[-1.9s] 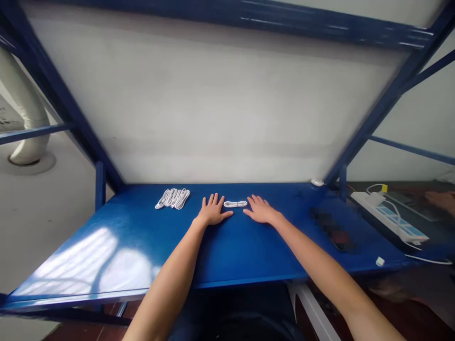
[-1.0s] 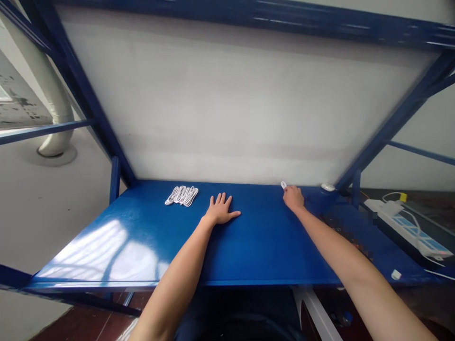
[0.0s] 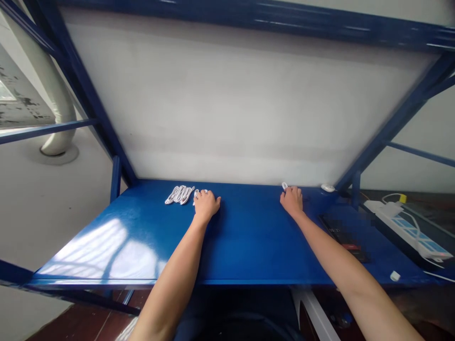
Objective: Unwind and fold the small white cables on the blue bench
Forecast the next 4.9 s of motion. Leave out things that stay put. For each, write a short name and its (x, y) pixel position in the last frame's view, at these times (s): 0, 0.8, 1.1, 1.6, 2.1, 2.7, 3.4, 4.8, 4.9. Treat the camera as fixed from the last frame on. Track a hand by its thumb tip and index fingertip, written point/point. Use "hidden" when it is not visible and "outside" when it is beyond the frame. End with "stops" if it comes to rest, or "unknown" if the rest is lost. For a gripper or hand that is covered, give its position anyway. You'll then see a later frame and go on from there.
small white cable: (197, 197) (240, 208) (242, 208) (240, 209) (239, 209) (240, 208) (240, 209) (244, 211) (245, 210)
left hand: (220, 197)/(210, 195) (233, 206)/(234, 207) (239, 208)/(238, 210) (237, 210)/(235, 213) (235, 208)/(235, 212) (238, 210)/(239, 203) (236, 207)/(235, 206) (246, 224)/(243, 217) (245, 223)/(241, 220)
right hand: (285, 193)/(285, 191) (247, 204)/(247, 204) (245, 206)/(243, 205) (243, 208)/(243, 208) (242, 208)/(242, 208) (242, 210)/(239, 206) (247, 208)/(242, 211) (249, 215)/(249, 221) (248, 215)/(249, 221)

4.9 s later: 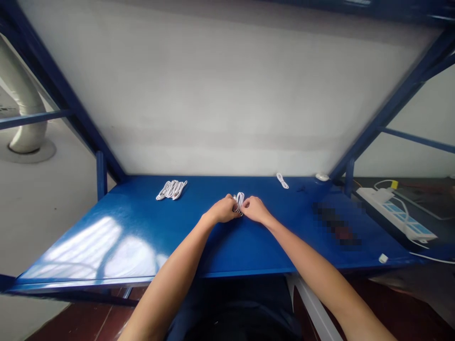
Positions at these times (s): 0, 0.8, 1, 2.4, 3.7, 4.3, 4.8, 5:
small white cable: (239, 203) (238, 202) (239, 203) (238, 202) (226, 210) (223, 214) stops
left hand: (240, 215)/(236, 213) (238, 211)/(231, 216) (235, 208)/(230, 214) (214, 205)/(208, 207) (178, 207)/(175, 212) (168, 207)/(164, 214) (158, 203)/(157, 210) (156, 202)/(154, 208)
right hand: (243, 208)/(243, 213) (243, 202)/(247, 205) (246, 205)/(247, 209) (269, 200)/(269, 202) (278, 198)/(278, 199) (287, 201)/(288, 205) (290, 201)/(291, 203) (290, 201)/(291, 202)

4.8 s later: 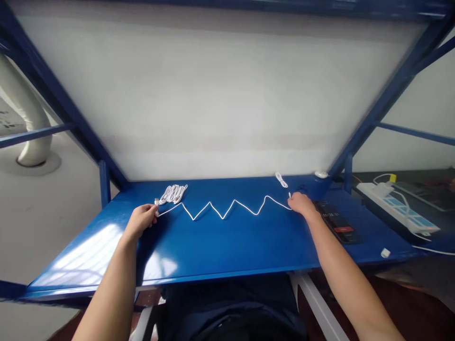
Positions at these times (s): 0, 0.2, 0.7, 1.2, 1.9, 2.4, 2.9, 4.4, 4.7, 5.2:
small white cable: (224, 214) (223, 214) (223, 215) (235, 211) (234, 210) (234, 208) (236, 207) (231, 204) (234, 203) (234, 209)
left hand: (160, 208)/(159, 215) (157, 208)/(156, 213) (164, 210)/(162, 216) (223, 207)/(221, 210) (233, 208)/(232, 207) (232, 214)/(231, 214) (235, 210)/(236, 212) (227, 201)/(228, 199) (229, 203)/(231, 200) (230, 198)/(230, 207)
right hand: (289, 200)/(291, 202) (290, 200)/(291, 201) (284, 200)/(285, 201) (246, 210)/(247, 212) (238, 216)/(239, 220) (242, 212)/(239, 210) (241, 209)/(239, 207) (232, 213)/(232, 207) (237, 208)/(234, 207) (234, 203)/(238, 209)

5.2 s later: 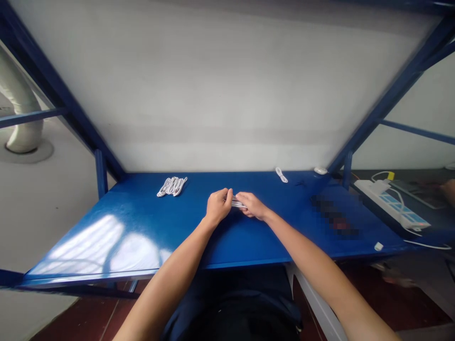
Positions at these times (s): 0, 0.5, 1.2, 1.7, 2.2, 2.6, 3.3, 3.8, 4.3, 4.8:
small white cable: (235, 202) (237, 200) (245, 207) (247, 202) (247, 204) (247, 202) (241, 195) (239, 194) stops
thin black twist tie: hidden hidden hidden hidden (303, 183) (289, 170) (247, 195) (244, 196) hidden hidden
left hand: (231, 190)/(230, 200) (235, 191)/(234, 203) (247, 210)/(242, 211) (247, 207)/(242, 209) (248, 208)/(242, 210) (249, 207)/(244, 211) (243, 197)/(246, 203) (241, 195)/(240, 201) (239, 195)/(237, 202) (239, 195)/(238, 197)
right hand: (235, 195)/(238, 201) (236, 193)/(238, 200) (241, 192)/(248, 205) (304, 178)/(306, 180) (305, 181)/(306, 183) (289, 170)/(289, 171) (243, 196)/(244, 200) (241, 198)/(240, 197) (241, 198)/(240, 198) (237, 197)/(238, 198)

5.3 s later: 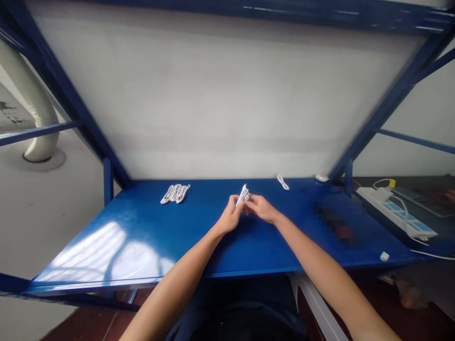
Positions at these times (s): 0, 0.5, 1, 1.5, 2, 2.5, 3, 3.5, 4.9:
right hand: (243, 202)/(241, 203) (244, 202)/(242, 203) (241, 201)/(241, 205) (242, 201)/(241, 205) (243, 206)/(242, 205) (237, 204)/(241, 211) (238, 203)/(242, 211) (240, 207)/(243, 214) (241, 206)/(237, 209)

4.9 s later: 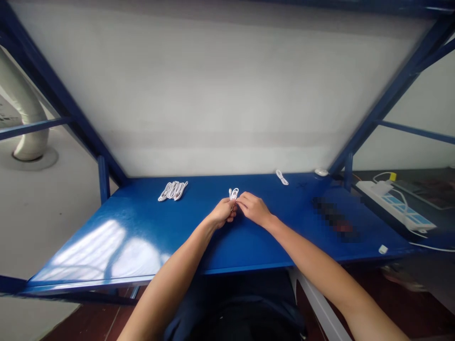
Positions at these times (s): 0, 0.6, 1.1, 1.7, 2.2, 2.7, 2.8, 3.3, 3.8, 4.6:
small white cable: (232, 198) (235, 195) (235, 194) (235, 196) (237, 195) (236, 196) (235, 196) (240, 205) (237, 200) (266, 184)
left hand: (239, 197)/(236, 203) (238, 197)/(235, 202) (239, 197)/(235, 201) (240, 196)/(236, 203) (239, 198)/(237, 203) (239, 198)/(236, 206) (240, 199)/(236, 207) (246, 210)/(242, 213) (236, 201)/(234, 198) (228, 198)/(229, 201)
right hand: (240, 202)/(235, 205) (236, 201)/(237, 203) (238, 198)/(237, 201) (239, 202)/(237, 205) (240, 196)/(239, 201) (238, 203)/(239, 204) (239, 203)/(238, 205) (241, 199)/(239, 199) (241, 204)/(242, 187) (266, 186)/(269, 189)

